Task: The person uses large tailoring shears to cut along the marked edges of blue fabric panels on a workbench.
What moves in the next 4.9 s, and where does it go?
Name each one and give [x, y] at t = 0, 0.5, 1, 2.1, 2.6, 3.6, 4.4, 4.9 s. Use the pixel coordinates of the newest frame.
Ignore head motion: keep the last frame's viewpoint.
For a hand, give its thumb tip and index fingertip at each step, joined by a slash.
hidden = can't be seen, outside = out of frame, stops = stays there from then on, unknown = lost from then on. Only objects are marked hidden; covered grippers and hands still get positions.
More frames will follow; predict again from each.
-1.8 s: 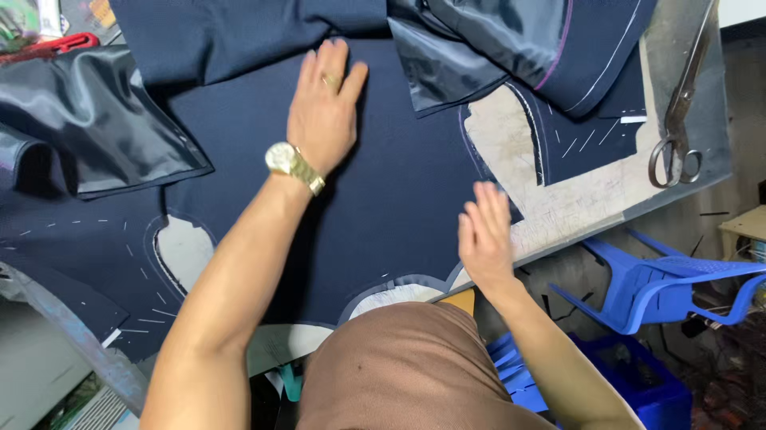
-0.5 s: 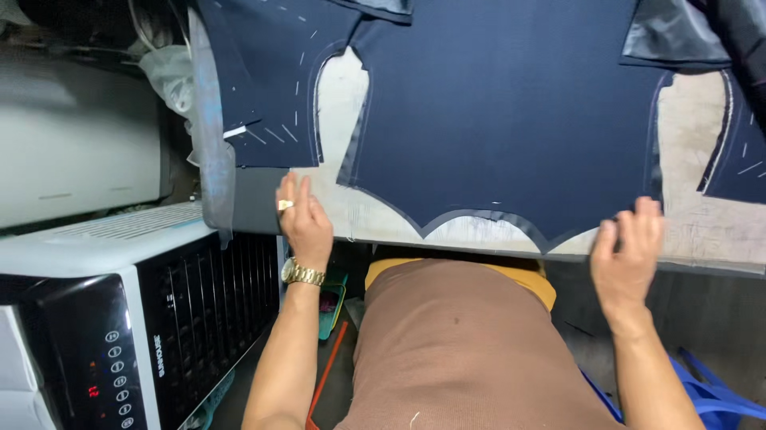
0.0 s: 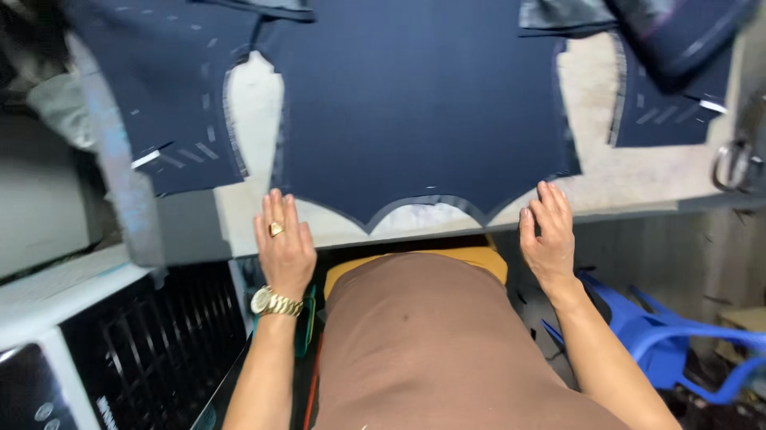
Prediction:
large metal tailoring shears: [747, 129] [747, 129] [761, 99] [692, 216] [609, 268] [579, 242] [577, 239] [572, 210]
left hand: [303, 221]/[291, 197] [324, 204]/[323, 188] [565, 215]/[581, 203] [531, 185]/[545, 168] [533, 183]/[547, 167] [564, 164]/[568, 161] stops
right hand: [522, 207]/[530, 200] [690, 191]/[703, 178] [738, 152]/[743, 141] [708, 305]/[699, 305] [631, 301]/[601, 295] [585, 272]/[569, 269] [579, 271]/[566, 271] [574, 244]/[559, 241]

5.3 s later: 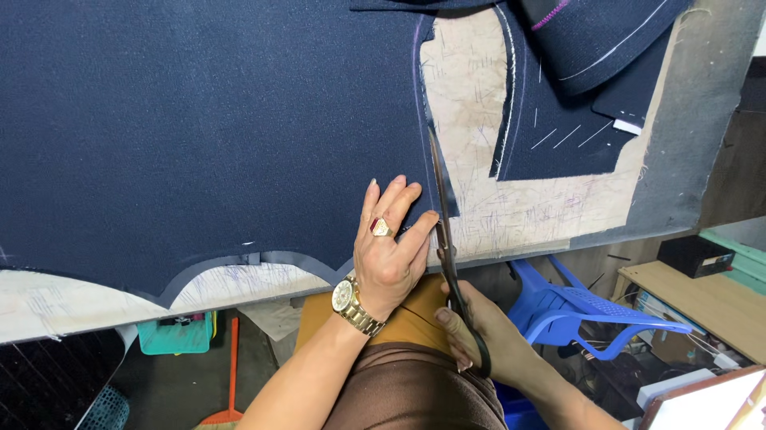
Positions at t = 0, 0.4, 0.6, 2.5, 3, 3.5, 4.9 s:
large metal tailoring shears: [448, 253] [446, 236] [445, 228] hidden [470, 305] [479, 307] [500, 310]
left hand: [424, 224]/[434, 216] [421, 224]/[431, 216] [422, 225]/[433, 218] [413, 210]/[422, 196] [423, 233]/[420, 194] [426, 217]/[434, 213] [431, 222]/[437, 218]
right hand: [437, 310]/[434, 302] [434, 297]/[432, 280] [427, 289]/[431, 271] unknown

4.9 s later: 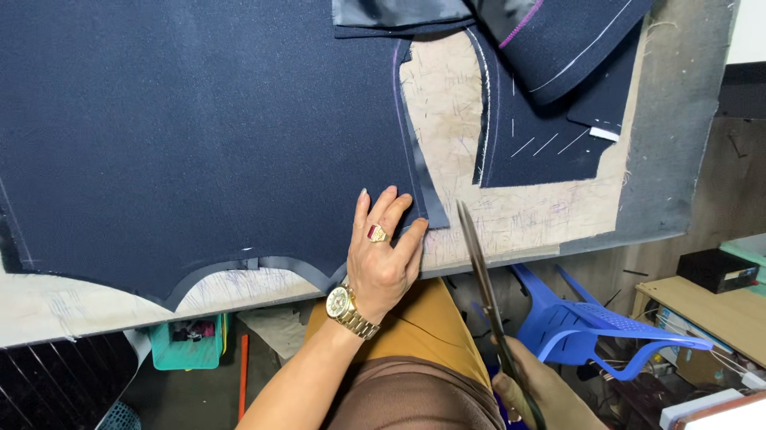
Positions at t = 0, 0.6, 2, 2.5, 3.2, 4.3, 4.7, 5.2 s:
large metal tailoring shears: [493, 317] [473, 314] [460, 302] [460, 301] [462, 302] [451, 274] [448, 250] [444, 240]
right hand: [493, 373]/[480, 343] [477, 368]/[456, 336] [454, 355]/[449, 324] [455, 356]/[447, 323] [457, 369]/[452, 346] [438, 335]/[441, 321] [438, 317]/[434, 293] [429, 305]/[434, 290]

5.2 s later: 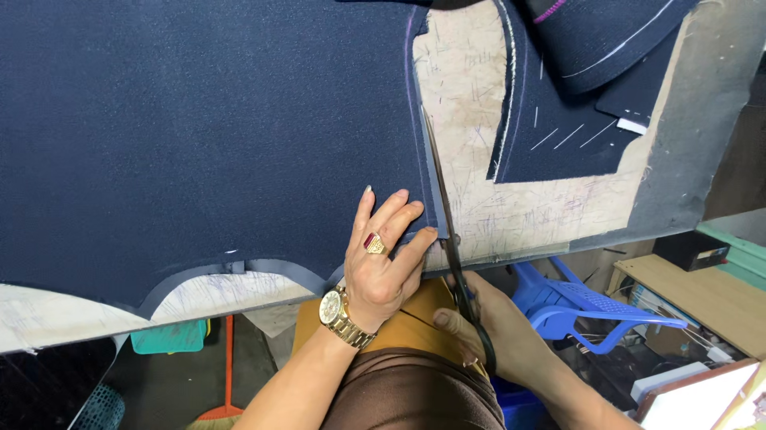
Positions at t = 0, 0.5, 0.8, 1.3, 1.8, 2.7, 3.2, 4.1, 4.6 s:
large metal tailoring shears: [450, 241] [449, 218] [447, 218] [445, 216] [446, 163] [627, 288] [660, 246] [103, 409] [26, 384]
navy blue unfinished jacket fabric: [194, 78] [194, 78] [194, 78] [194, 78] [194, 78] [178, 25] [165, 60] [63, 166] [63, 166]
left hand: [417, 242]/[431, 234] [412, 246]/[430, 235] [410, 245]/[431, 235] [419, 243]/[429, 235] [428, 241]/[426, 235] [378, 225]/[367, 199] [399, 239]/[395, 215] outside outside
right hand: [435, 314]/[438, 295] [426, 294]/[423, 268] [425, 295]/[432, 277] [425, 287]/[433, 277] [449, 199]/[476, 186] [575, 307]/[596, 306] [599, 280]/[601, 283] outside outside/[20, 414]

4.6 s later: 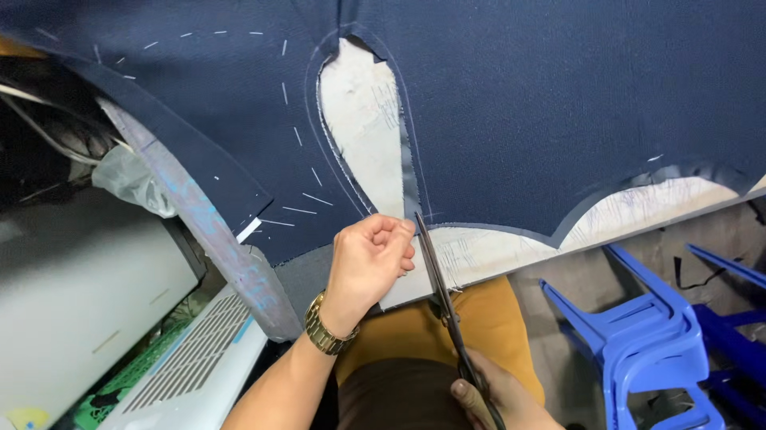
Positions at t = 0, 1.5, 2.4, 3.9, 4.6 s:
large metal tailoring shears: [450, 319] [429, 303] [428, 280] [430, 231] [600, 278]
left hand: [410, 226]/[413, 238] [410, 227]/[413, 239] [409, 230]/[412, 241] [413, 229]/[414, 240] [468, 342]/[462, 348]
right hand: [456, 382]/[442, 347] [421, 368]/[415, 347] [422, 338]/[418, 328] [428, 289]/[424, 288] [568, 351]/[555, 318]

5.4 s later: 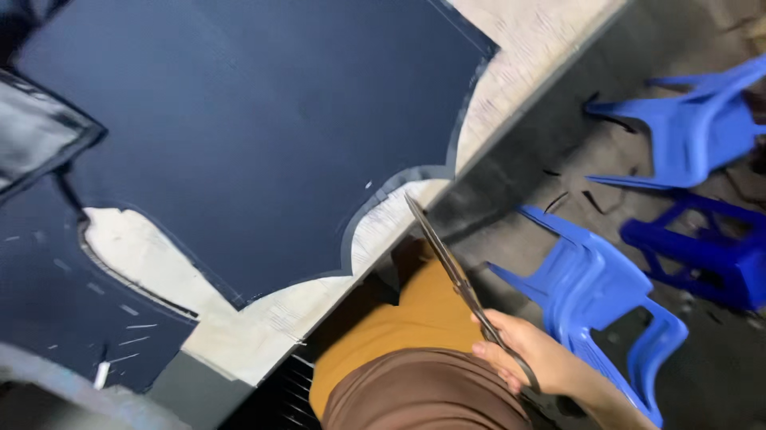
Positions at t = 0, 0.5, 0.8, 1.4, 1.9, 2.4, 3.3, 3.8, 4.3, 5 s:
large metal tailoring shears: [464, 289] [475, 297] [445, 285] [436, 272] [432, 275] [432, 274] [429, 272] [426, 269] [420, 261] [417, 244]
right hand: [476, 348]/[469, 332] [490, 349]/[476, 339] [440, 336]/[433, 323] [415, 310]/[417, 313] [411, 311]/[416, 306] [410, 312]/[415, 317] [406, 309]/[410, 309] [401, 306]/[406, 305] [390, 297]/[397, 295] [382, 275]/[394, 275]

